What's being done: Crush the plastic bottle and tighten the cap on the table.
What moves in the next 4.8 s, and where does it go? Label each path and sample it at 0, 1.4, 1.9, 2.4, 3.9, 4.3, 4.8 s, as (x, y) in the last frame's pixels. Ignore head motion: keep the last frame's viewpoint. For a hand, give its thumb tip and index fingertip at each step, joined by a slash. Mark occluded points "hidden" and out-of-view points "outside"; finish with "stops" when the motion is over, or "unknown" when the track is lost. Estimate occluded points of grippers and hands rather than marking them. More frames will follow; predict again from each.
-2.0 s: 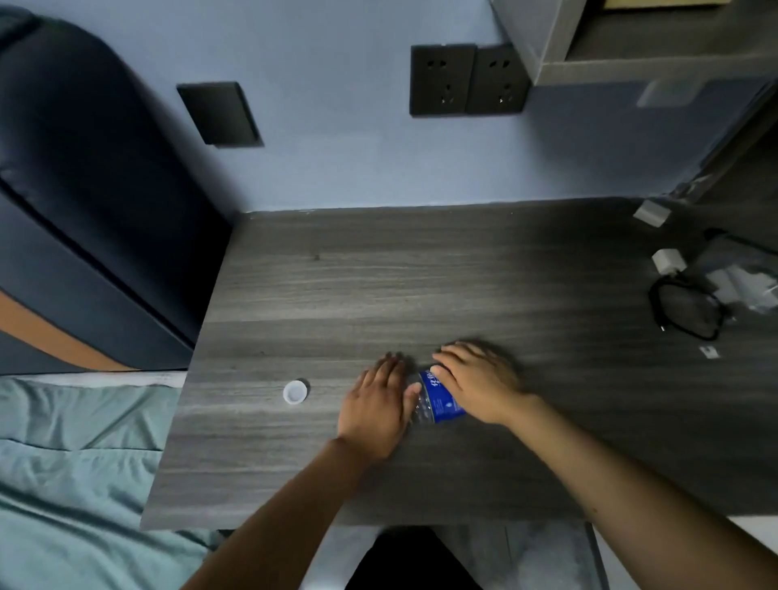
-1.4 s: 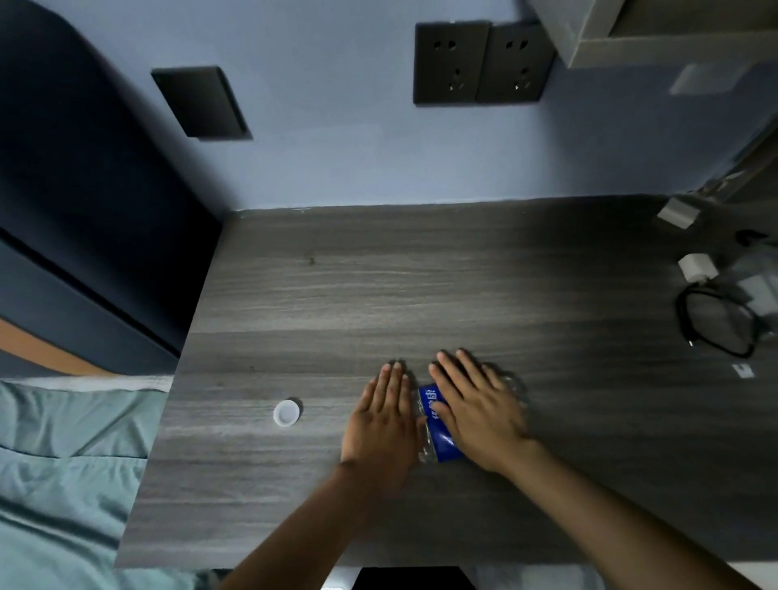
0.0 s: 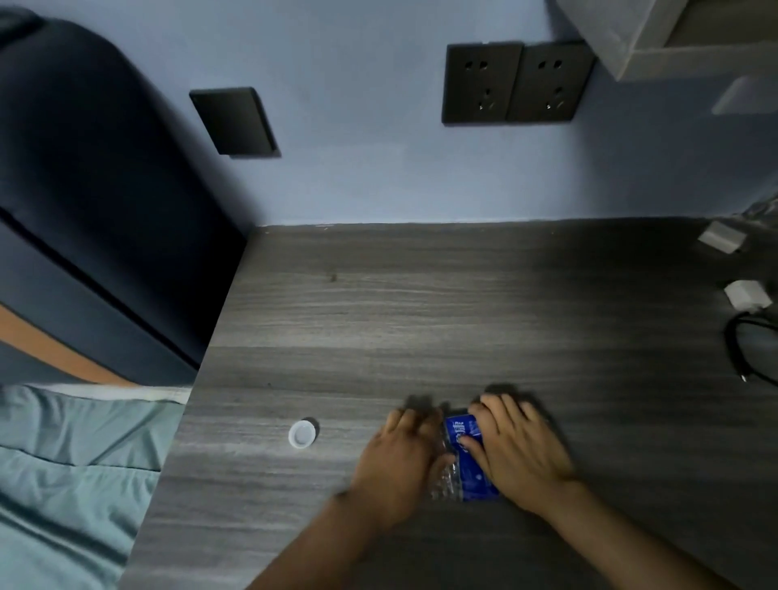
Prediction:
clear plastic bottle with blue label: (466, 457) (470, 492) (471, 500) (467, 500) (478, 501) stops
white bottle cap: (303, 433) (303, 433) (292, 440) (332, 447) (366, 452) (367, 460) (361, 458)
left hand: (451, 452)/(446, 407) (344, 429)/(342, 419) (298, 443)/(306, 430) (343, 451)/(350, 435) (364, 458)/(378, 439) (369, 474)/(383, 448) (364, 455)/(374, 467)
right hand: (462, 425)/(482, 438) (413, 491)/(419, 466) (416, 486)/(428, 468) (409, 478)/(426, 460) (417, 474)/(439, 460) (418, 493)/(440, 482) (413, 484)/(437, 470)

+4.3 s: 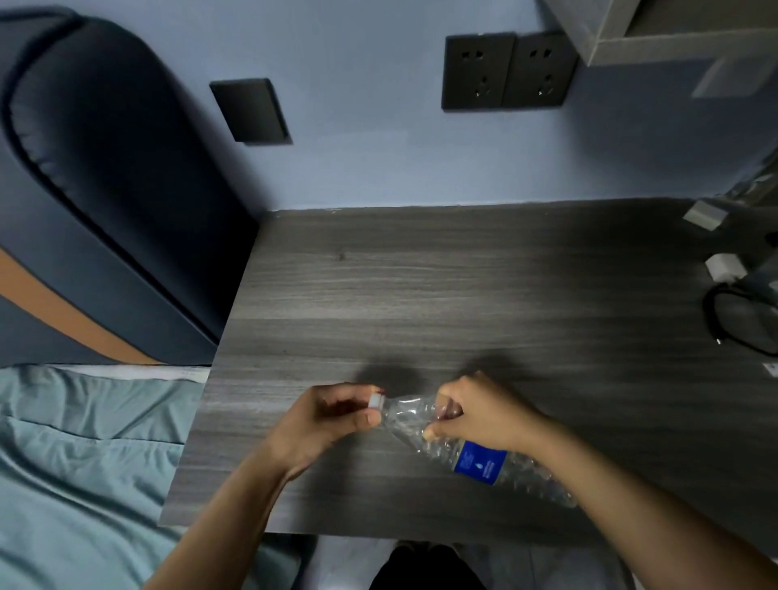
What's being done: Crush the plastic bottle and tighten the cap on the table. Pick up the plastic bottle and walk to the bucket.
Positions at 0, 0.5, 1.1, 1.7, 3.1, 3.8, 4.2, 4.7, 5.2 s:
clear plastic bottle with blue label: (478, 453) (473, 450) (474, 456) (478, 504) outside outside hidden hidden hidden
white bottle cap: (376, 404) (371, 403) (373, 404) (366, 449) outside outside hidden hidden hidden
left hand: (378, 416)/(390, 395) (373, 400)/(382, 411) (376, 406)/(385, 413) (360, 440)/(369, 455) outside outside outside unknown
right hand: (421, 436)/(440, 427) (417, 428)/(438, 418) (420, 441)/(425, 417) (501, 540)/(506, 520) outside outside unknown

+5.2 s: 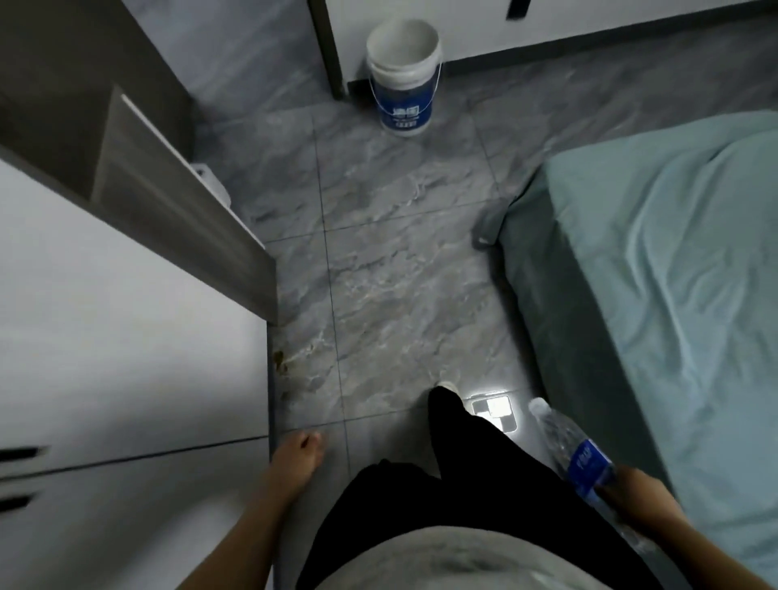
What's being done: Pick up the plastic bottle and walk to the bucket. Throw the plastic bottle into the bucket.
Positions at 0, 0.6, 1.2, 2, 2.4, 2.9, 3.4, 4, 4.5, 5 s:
clear plastic bottle with blue label: (587, 467) (547, 248) (560, 129) (525, 27) outside (420, 14) (407, 68) (402, 99) (400, 121) (401, 114)
white bottle cap: (539, 408) (509, 216) (530, 111) (497, 24) outside (400, 7) (390, 60) (389, 89) (385, 108) (388, 101)
left hand: (316, 436)/(322, 457) (335, 267)/(346, 273) (378, 108)/(386, 108) (364, 22)/(370, 26) outside (370, 35)/(375, 39) (367, 47)/(365, 50) stops
right hand: (598, 493)/(602, 498) (555, 256)/(560, 261) (566, 130)/(572, 141) (528, 22)/(532, 35) outside (424, 13)/(427, 12) (412, 63)/(413, 70) (407, 98)/(407, 100) (405, 118)/(407, 123) (405, 112)/(408, 114)

